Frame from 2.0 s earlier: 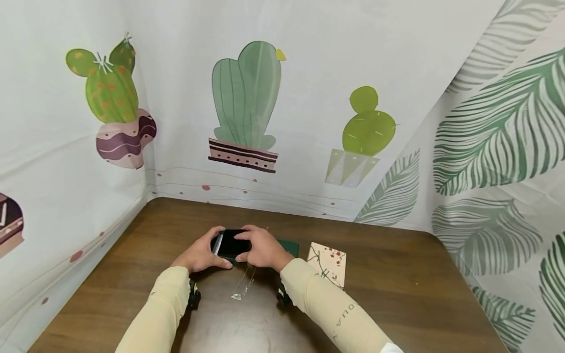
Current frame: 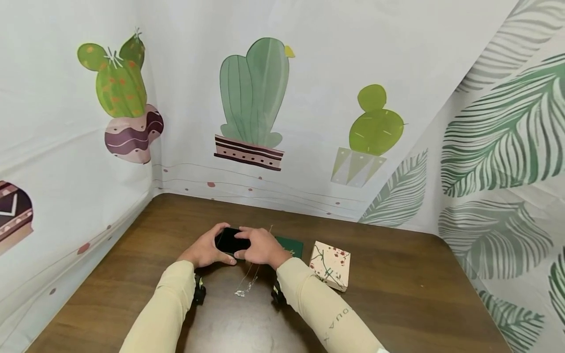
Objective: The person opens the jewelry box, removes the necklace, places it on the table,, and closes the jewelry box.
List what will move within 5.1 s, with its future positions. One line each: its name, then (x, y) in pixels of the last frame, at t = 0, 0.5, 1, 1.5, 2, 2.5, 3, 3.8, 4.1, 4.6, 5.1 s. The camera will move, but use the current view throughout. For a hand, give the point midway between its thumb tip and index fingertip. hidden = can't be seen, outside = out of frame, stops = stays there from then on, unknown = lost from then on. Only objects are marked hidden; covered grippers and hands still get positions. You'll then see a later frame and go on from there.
right hand: (237, 245) (238, 244) (236, 245) (233, 245) (232, 245) (233, 244) (236, 242) (262, 246) (282, 249) (292, 256) (296, 256)

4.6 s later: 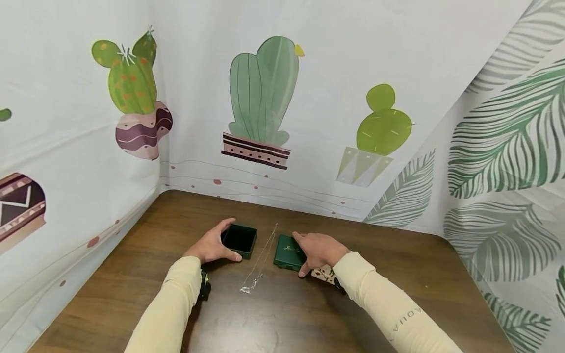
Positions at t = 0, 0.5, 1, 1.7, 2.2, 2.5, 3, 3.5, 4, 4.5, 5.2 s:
green box lid with gold lettering: (290, 250) (292, 248) (289, 245) (278, 240) (270, 236) (266, 235) (251, 235) (241, 236) (238, 236) stops
right hand: (297, 254) (301, 254) (298, 253) (285, 247) (276, 242) (272, 240) (257, 241) (249, 242) (245, 240) stops

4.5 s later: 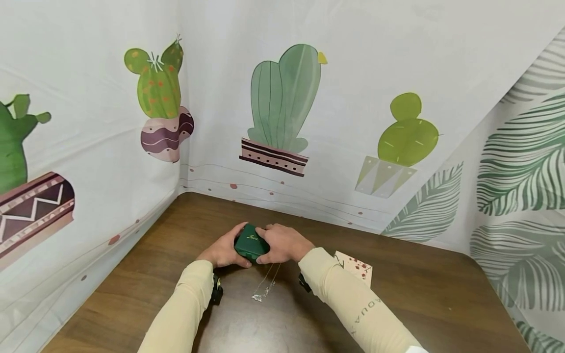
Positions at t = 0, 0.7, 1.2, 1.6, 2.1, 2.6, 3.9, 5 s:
green jewelry box base: (247, 252) (247, 254) (249, 255) (249, 256) (249, 255) (249, 255) (249, 257) (255, 260)

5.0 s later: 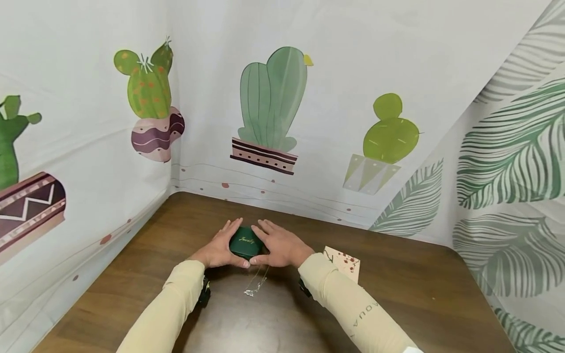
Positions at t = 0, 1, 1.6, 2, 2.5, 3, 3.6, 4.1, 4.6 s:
left hand: (247, 241) (263, 232) unknown

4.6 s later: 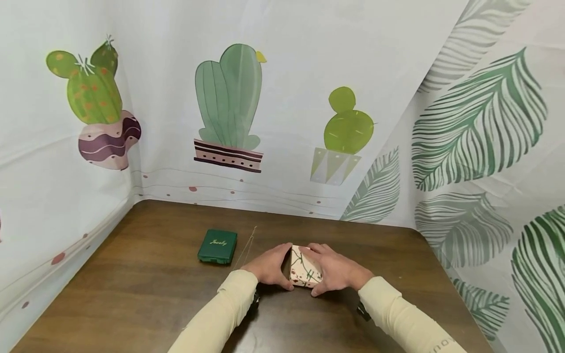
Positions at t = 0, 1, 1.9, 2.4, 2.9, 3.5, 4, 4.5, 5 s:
cream floral box lid: (307, 266) (308, 261) (307, 253) (306, 250) (304, 246) (303, 240) stops
cream box base with necklace on black lining: (304, 283) (302, 277) (301, 270) (299, 266) (297, 261) (297, 254) stops
left hand: (295, 265) (293, 261) (292, 253) (289, 249) (287, 244) (286, 236) stops
right hand: (307, 270) (307, 263) (306, 255) (307, 251) (306, 246) (305, 240) stops

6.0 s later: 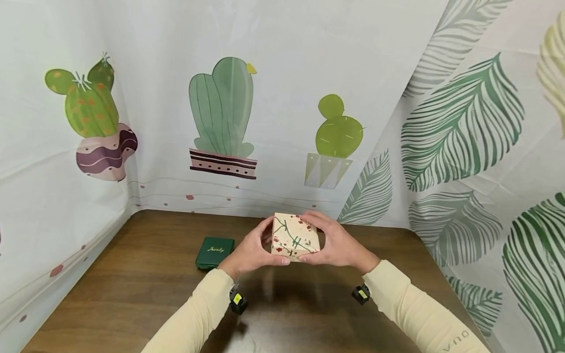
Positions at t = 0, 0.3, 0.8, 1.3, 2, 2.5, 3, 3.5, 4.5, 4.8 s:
cream floral box lid: (295, 235) (296, 234) (299, 233) (303, 233) (306, 232) (311, 232) (316, 232) (319, 232) (328, 232) (330, 233)
cream box base with necklace on black lining: (294, 258) (294, 258) (295, 257) (292, 255) (286, 245) (288, 242) stops
right hand: (301, 238) (302, 238) (305, 236) (308, 237) (311, 236) (315, 237) (321, 236) (324, 236) unknown

